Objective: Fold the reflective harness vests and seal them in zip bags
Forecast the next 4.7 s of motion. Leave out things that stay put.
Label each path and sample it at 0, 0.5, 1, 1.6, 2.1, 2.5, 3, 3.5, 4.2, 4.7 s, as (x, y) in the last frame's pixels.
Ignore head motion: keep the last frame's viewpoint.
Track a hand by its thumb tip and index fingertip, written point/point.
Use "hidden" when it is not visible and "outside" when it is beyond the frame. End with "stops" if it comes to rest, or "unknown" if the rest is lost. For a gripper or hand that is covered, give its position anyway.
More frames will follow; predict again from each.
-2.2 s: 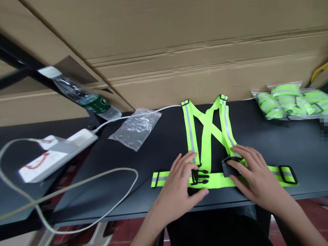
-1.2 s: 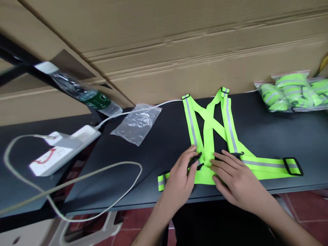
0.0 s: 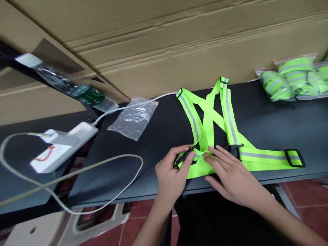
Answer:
neon reflective harness vest: (209, 137) (210, 135) (213, 135) (207, 133) (205, 123) (207, 124) (207, 133) (210, 135) stops
left hand: (191, 153)/(189, 150) (199, 167)/(205, 163) (212, 180)/(209, 159) (203, 168)/(209, 150) (216, 158)/(210, 135) (215, 145)/(212, 129) (208, 108)/(199, 100) (195, 95)/(192, 86) (194, 83)/(191, 82) (202, 87)/(203, 88)
right hand: (207, 177)/(203, 161) (212, 159)/(204, 156) (224, 161)/(211, 148) (223, 151)/(220, 135) (222, 150)/(221, 130) (226, 132)/(226, 120) (213, 103)/(219, 95) (209, 103)/(208, 95) (206, 109)/(202, 108) (215, 103)/(206, 105)

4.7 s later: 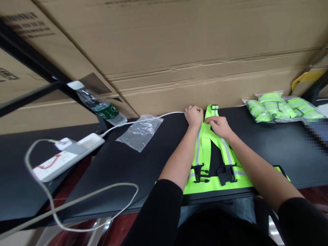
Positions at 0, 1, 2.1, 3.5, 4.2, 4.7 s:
neon reflective harness vest: (207, 150) (206, 149) (207, 149) (208, 148) (208, 142) (211, 148)
left hand: (200, 109)/(201, 110) (205, 183)/(207, 168) (206, 181)/(210, 170) (210, 182)/(212, 169) (220, 206)/(210, 147) (225, 187)/(223, 169)
right hand: (211, 121)/(203, 123) (229, 182)/(218, 166) (218, 181)/(214, 166) (219, 180)/(214, 163) (208, 185)/(205, 157) (270, 178)/(282, 164)

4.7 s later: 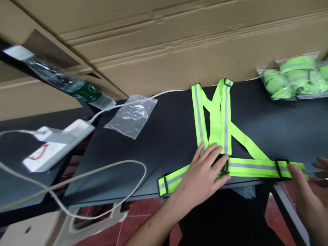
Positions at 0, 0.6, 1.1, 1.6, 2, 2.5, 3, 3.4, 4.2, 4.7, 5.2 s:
neon reflective harness vest: (216, 134) (217, 135) (218, 136) (219, 136) (218, 136) (221, 138) (228, 123) (229, 129) (225, 128) (221, 127) (218, 126)
left hand: (232, 177)/(229, 157) (221, 173)/(219, 160) (215, 178)/(217, 164) (216, 176)/(216, 166) (194, 188)/(188, 165) (179, 189)/(172, 168) (245, 157)/(251, 145) (255, 167)/(251, 153) (239, 161)/(244, 161) (231, 163)/(240, 159) (231, 166)/(230, 154)
right hand: (286, 168)/(303, 154) (251, 158)/(249, 152) (236, 166)/(223, 164) (231, 177)/(217, 168) (224, 179)/(214, 168) (221, 181)/(214, 168) (223, 180)/(218, 176) (220, 190)/(220, 177) (244, 162)/(241, 161) (237, 156)/(234, 132) (232, 154)/(235, 133)

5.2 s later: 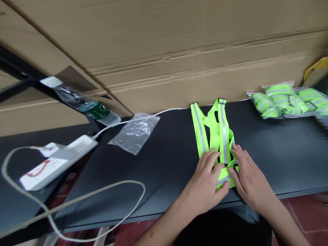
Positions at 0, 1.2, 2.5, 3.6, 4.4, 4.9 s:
neon reflective harness vest: (215, 142) (215, 148) (214, 153) (216, 155) (215, 148) (212, 146)
left hand: (228, 183)/(227, 170) (216, 131)/(211, 132) (212, 119)/(209, 110) (219, 204)/(221, 183) (213, 161)/(211, 161) (209, 160)/(202, 151)
right hand: (229, 170)/(231, 149) (225, 168)/(222, 148) (226, 177)/(221, 161) (240, 204)/(234, 182) (232, 165)/(233, 164) (225, 156)/(236, 150)

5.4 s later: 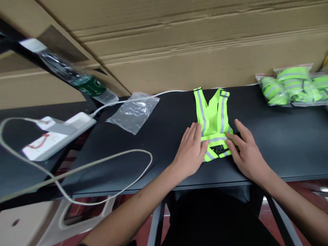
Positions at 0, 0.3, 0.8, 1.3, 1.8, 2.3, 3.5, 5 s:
neon reflective harness vest: (214, 129) (213, 128) (211, 130) (211, 127) (211, 121) (213, 127) (215, 126) (213, 115)
left hand: (207, 140)/(203, 125) (208, 140)/(202, 126) (215, 162)/(204, 140) (210, 146)/(206, 146) (205, 120)/(202, 119) (212, 153)/(208, 140) (213, 139)/(209, 135) (207, 106)/(200, 96)
right hand: (228, 142)/(224, 135) (228, 142)/(223, 133) (228, 154)/(223, 143) (224, 147)/(227, 145) (219, 123)/(224, 121) (224, 141)/(229, 142) (228, 138)/(228, 132) (221, 107)/(221, 102)

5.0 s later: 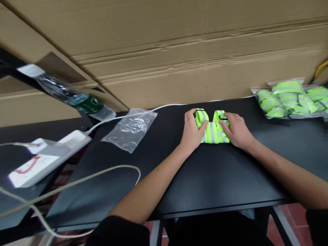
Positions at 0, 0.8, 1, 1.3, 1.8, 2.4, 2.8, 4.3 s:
neon reflective harness vest: (212, 129) (215, 131) (213, 130) (214, 128) (215, 128) (213, 121) (213, 116) (210, 124)
empty clear zip bag: (130, 130) (130, 130) (130, 130) (130, 130) (130, 130) (130, 130) (130, 130) (139, 126)
left hand: (206, 121)/(198, 110) (207, 121)/(207, 113) (207, 123)/(207, 126) (212, 132)/(208, 120) (208, 127)/(209, 122) (207, 115)/(207, 116) (204, 102)/(203, 102) (158, 123)/(142, 108)
right hand: (220, 122)/(220, 115) (218, 124)/(215, 121) (218, 126)/(215, 124) (218, 125)/(221, 122) (218, 149)/(218, 127) (218, 124)/(221, 121) (213, 107)/(216, 106) (208, 132)/(209, 118)

